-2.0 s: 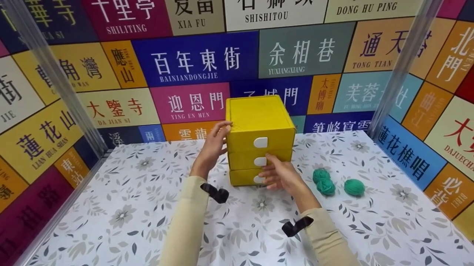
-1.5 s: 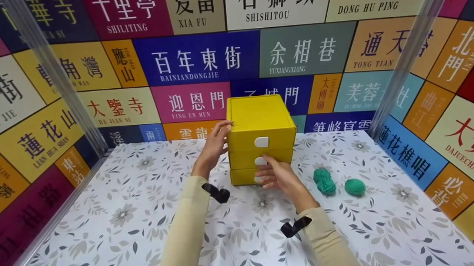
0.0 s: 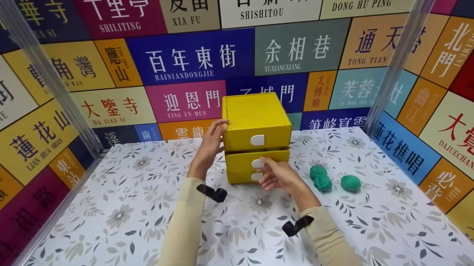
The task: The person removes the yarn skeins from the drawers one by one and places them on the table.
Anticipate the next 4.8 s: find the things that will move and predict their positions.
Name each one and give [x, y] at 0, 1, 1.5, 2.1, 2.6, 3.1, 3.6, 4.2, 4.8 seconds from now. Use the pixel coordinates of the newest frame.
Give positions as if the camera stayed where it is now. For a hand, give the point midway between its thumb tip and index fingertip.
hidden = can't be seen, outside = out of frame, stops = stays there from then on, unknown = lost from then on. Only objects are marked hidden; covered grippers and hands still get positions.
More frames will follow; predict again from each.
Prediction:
yellow middle drawer with white handle: [256, 163] [258, 166] [259, 167] [260, 170] [261, 174] [262, 177] [263, 181] [264, 185] [265, 190]
pair of neon green yarn skeins: hidden [254, 154] [254, 156] [255, 159] [255, 163] [256, 169] [257, 173] [258, 179] [259, 187]
small neon green yarn skein: hidden [275, 153] [276, 156] [278, 161] [279, 165] [281, 171] [282, 176] [284, 183] [286, 190]
right hand: [263, 161] [264, 168] [266, 175] [267, 181] [268, 188] [271, 196] [273, 202] [273, 210] [273, 220]

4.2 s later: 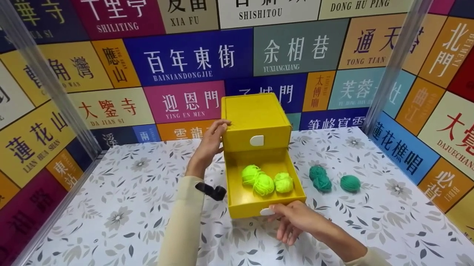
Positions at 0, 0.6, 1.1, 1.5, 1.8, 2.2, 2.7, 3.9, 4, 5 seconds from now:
pair of neon green yarn skeins: [258, 180] [258, 188] [257, 187] [257, 188] [260, 199] [259, 200] [259, 200] [261, 193] [261, 191] [300, 179]
small neon green yarn skein: [284, 183] [285, 191] [283, 190] [284, 195] [287, 204] stops
right hand: [273, 211] [273, 221] [270, 221] [270, 221] [272, 225] [275, 220] [260, 184] [261, 180] [262, 178] [302, 164]

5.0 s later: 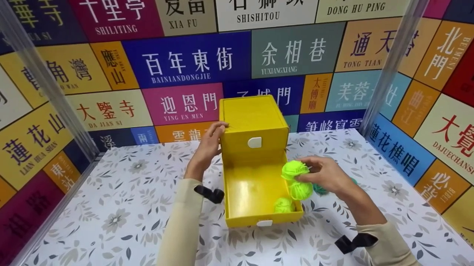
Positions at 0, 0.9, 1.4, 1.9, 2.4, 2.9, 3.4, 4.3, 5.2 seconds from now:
pair of neon green yarn skeins: [298, 180] [324, 185] [330, 202] stops
small neon green yarn skein: [284, 206] [284, 206] [284, 206] [284, 206] [284, 206] [284, 206] [284, 206] [279, 205] [273, 196]
right hand: [299, 166] [323, 173] [327, 190] [325, 193] [317, 175] [301, 172] [279, 186] [284, 202] [273, 192]

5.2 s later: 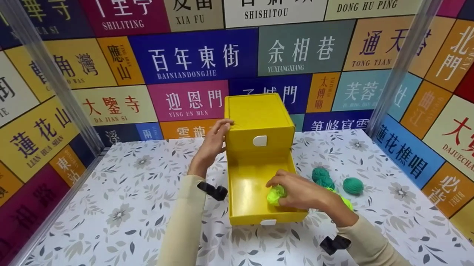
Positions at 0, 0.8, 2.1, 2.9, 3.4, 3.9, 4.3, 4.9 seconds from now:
small neon green yarn skein: [277, 195] [300, 178] [355, 192] [361, 200] stops
right hand: [277, 192] [301, 173] [357, 186] [365, 190] [364, 185] [348, 180] [318, 197] [289, 221]

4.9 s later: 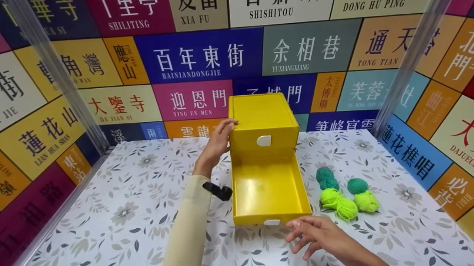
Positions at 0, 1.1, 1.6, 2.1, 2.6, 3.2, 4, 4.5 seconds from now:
yellow middle drawer with white handle: [269, 191] [269, 190] [270, 187] [268, 179] [267, 173] [265, 168] [262, 163] [262, 159]
right hand: [294, 221] [274, 219] [274, 212] [272, 196] [271, 183] [270, 172] [267, 160] [267, 158]

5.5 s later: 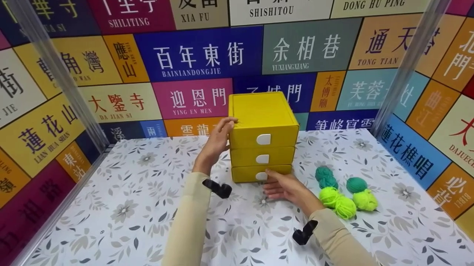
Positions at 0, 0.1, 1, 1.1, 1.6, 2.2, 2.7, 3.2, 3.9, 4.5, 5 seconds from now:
yellow bottom drawer with white handle: [261, 174] [261, 174] [261, 176] [261, 177] [263, 179] [263, 183] [265, 187] [265, 191] [266, 195] stops
right hand: [271, 173] [269, 173] [266, 176] [266, 177] [267, 183] [268, 191] [270, 198] [270, 208] [271, 216] [274, 220] [264, 191]

